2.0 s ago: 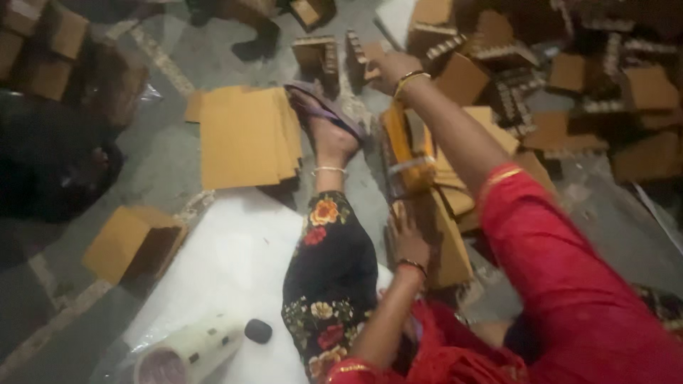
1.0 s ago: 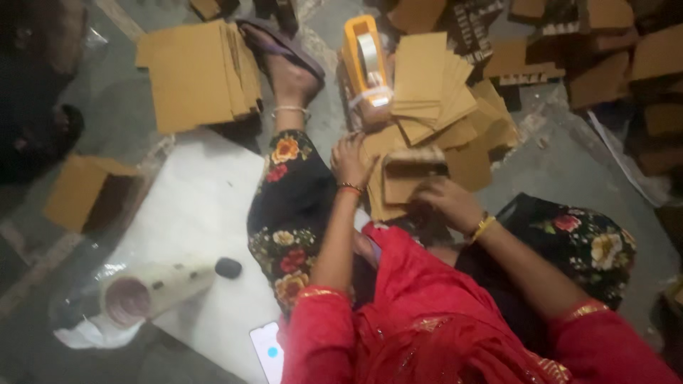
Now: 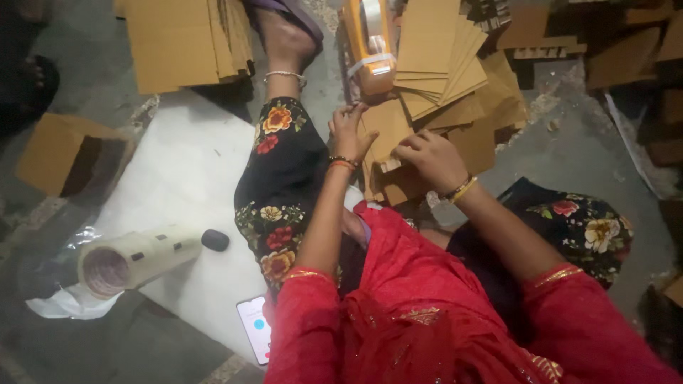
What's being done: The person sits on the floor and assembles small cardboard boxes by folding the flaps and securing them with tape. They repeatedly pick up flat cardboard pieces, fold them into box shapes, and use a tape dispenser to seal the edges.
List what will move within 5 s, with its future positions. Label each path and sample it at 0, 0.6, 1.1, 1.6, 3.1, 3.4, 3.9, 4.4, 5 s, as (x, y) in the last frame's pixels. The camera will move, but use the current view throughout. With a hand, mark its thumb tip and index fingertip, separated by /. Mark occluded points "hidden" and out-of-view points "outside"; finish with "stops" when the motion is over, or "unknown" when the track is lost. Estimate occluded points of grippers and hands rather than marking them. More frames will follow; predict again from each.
honeycomb cardboard corner piece: (406, 176) (407, 174) (389, 175) (390, 150) (393, 155) (391, 154) (391, 153) (388, 153) (381, 129)
flat cardboard sheet: hidden hidden hidden (487, 102) (395, 166) (393, 167) (393, 164) (391, 154) hidden
left hand: (376, 135)/(366, 109) (373, 129)/(364, 110) (380, 159)/(378, 140) (365, 152)/(377, 130) (381, 167)/(377, 132) (382, 167)/(377, 132) (381, 172)/(377, 132) (360, 150)/(375, 132) (366, 123)/(374, 101)
right hand: (409, 159)/(397, 152) (417, 157)/(404, 149) (400, 156)/(387, 129) (471, 123)/(475, 113) (406, 164)/(424, 109) (398, 168)/(419, 141) (403, 162)/(405, 151) (403, 145)/(400, 132) (404, 78)/(402, 68)

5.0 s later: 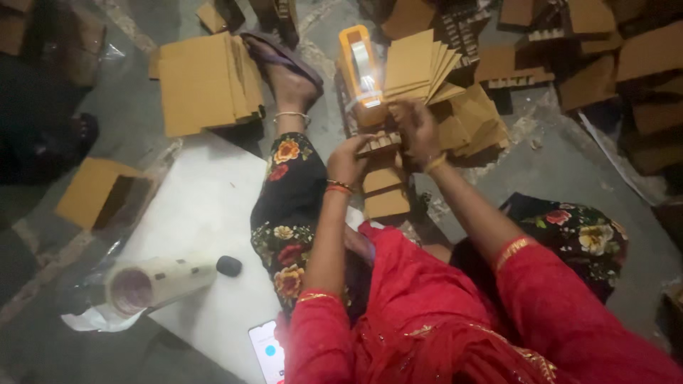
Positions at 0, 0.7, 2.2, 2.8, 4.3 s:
left hand: (367, 156)/(373, 135) (369, 155)/(377, 135) (375, 169)/(378, 159) (378, 162)/(371, 135) (366, 153)/(378, 136)
right hand: (398, 114)/(395, 107) (395, 135)/(400, 143) (411, 159)/(410, 145) (396, 154)/(390, 138) (386, 126)/(392, 129)

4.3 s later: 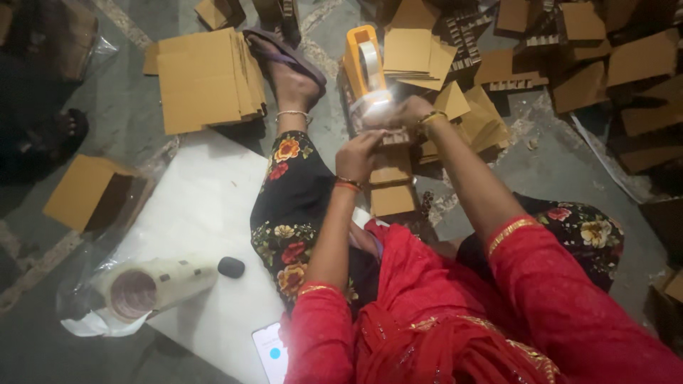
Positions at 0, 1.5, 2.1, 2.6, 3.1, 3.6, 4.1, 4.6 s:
honeycomb cardboard corner piece: (391, 156) (390, 151) (392, 149) (407, 155) (433, 199) hidden hidden hidden
honeycomb cardboard corner piece: hidden hidden hidden hidden hidden hidden (507, 65) (387, 184)
left hand: (372, 149)/(386, 131) (381, 151)/(376, 127) (381, 153)/(378, 130) (395, 166)/(397, 146) (386, 180)/(396, 168) (371, 158)/(360, 133) (372, 159)/(368, 138) (367, 156)/(354, 129)
right hand: (390, 123)/(395, 127) (400, 136)/(402, 145) (387, 115)/(390, 118) (409, 138)/(404, 136) (445, 190)/(439, 168) (469, 23)/(471, 15) (535, 67)/(529, 70) (423, 182)/(412, 168)

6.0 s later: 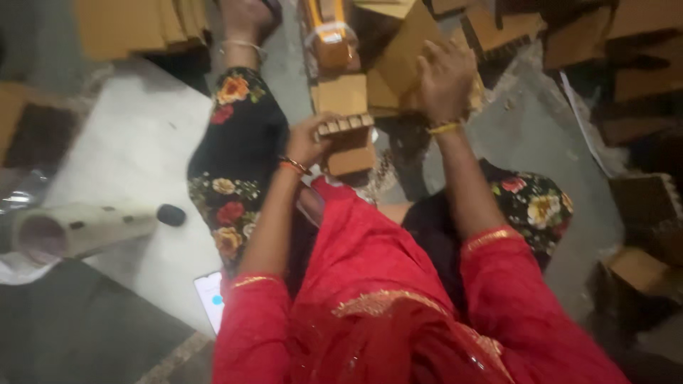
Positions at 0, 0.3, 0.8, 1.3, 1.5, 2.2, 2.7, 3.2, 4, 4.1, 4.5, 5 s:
honeycomb cardboard corner piece: (347, 143) (335, 139) (337, 140) (342, 131) (341, 136) (343, 117) (343, 119) (353, 127) (333, 119) (337, 117) (337, 110) (343, 108)
flat cardboard sheet: (408, 55) (372, 140) (345, 137) (341, 134) (340, 134) hidden hidden hidden hidden hidden hidden hidden
left hand: (329, 139)/(336, 118) (330, 133)/(335, 111) (341, 145)/(331, 109) (329, 138)/(333, 112) (335, 134)/(330, 110) (322, 100)/(331, 84) (322, 102)/(335, 84) (336, 121)/(350, 107) (322, 111)/(301, 75) (329, 111)/(326, 84) (326, 104)/(328, 80) (322, 107)/(331, 80)
right hand: (423, 62)/(431, 46) (388, 122)/(395, 81) (357, 121)/(375, 103) (351, 127)/(353, 106) (344, 132)/(349, 115) (340, 77)/(340, 80) (352, 89)/(350, 66) (361, 95)/(360, 92) (346, 109)/(343, 91) (342, 94)/(338, 84) (341, 34)/(346, 45) (345, 88)/(351, 67)

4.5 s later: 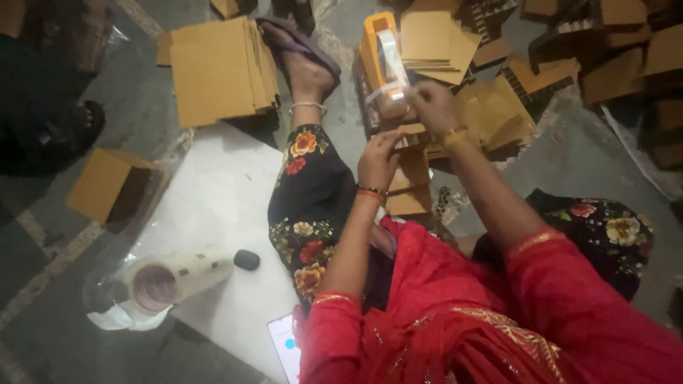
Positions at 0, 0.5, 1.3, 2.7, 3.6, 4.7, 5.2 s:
honeycomb cardboard corner piece: (409, 158) (413, 156) (429, 163) (414, 154) (444, 190) hidden hidden
honeycomb cardboard corner piece: (538, 79) (538, 79) (538, 79) (538, 79) (538, 79) (542, 84) (557, 72)
left hand: (398, 153)/(402, 132) (393, 156)/(403, 133) (420, 176)/(427, 150) (396, 157)/(400, 136) (428, 204)/(438, 194) (410, 181)/(395, 137) (408, 170)/(398, 135)
right hand: (409, 94)/(411, 102) (415, 138)/(420, 120) (433, 153)/(432, 134) (423, 158)/(433, 151) (448, 164)/(441, 157) (551, 100)/(563, 85) (562, 83)/(573, 72)

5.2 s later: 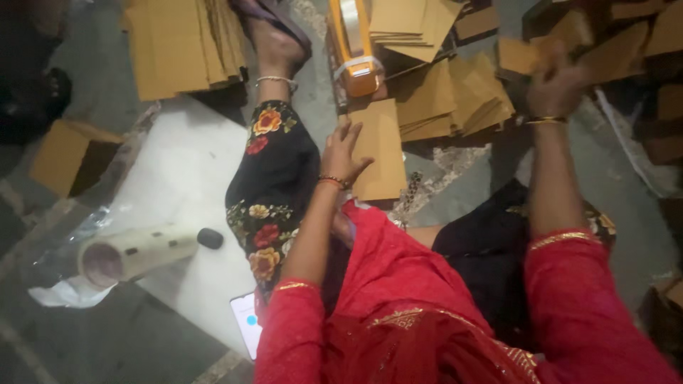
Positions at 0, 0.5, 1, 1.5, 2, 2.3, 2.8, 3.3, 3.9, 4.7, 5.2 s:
honeycomb cardboard corner piece: (539, 51) (393, 160) (396, 161) (382, 174) (388, 175) (379, 179) (376, 155) (373, 147) (374, 150) (375, 155) (372, 139)
flat cardboard sheet: hidden hidden hidden hidden hidden hidden (459, 99) (457, 96) (416, 153) (444, 161) (444, 161)
left hand: (370, 159)/(359, 123) (367, 140)/(356, 113) (371, 136)/(362, 104) (374, 139)/(367, 110) (387, 156)/(387, 142) (362, 176)/(361, 159) (361, 151)/(360, 131) (358, 148)/(355, 129) (359, 148)/(358, 128) (362, 152)/(359, 133) (346, 141)/(350, 118)
right hand: (540, 64)/(551, 52) (408, 155)/(407, 133) (414, 156)/(416, 137) (398, 170)/(383, 143) (401, 160)/(389, 135) (412, 134)/(415, 110) (432, 121)/(449, 89) (493, 94)/(493, 76) (422, 130)/(422, 107) (379, 153)/(397, 117) (385, 97)/(387, 82)

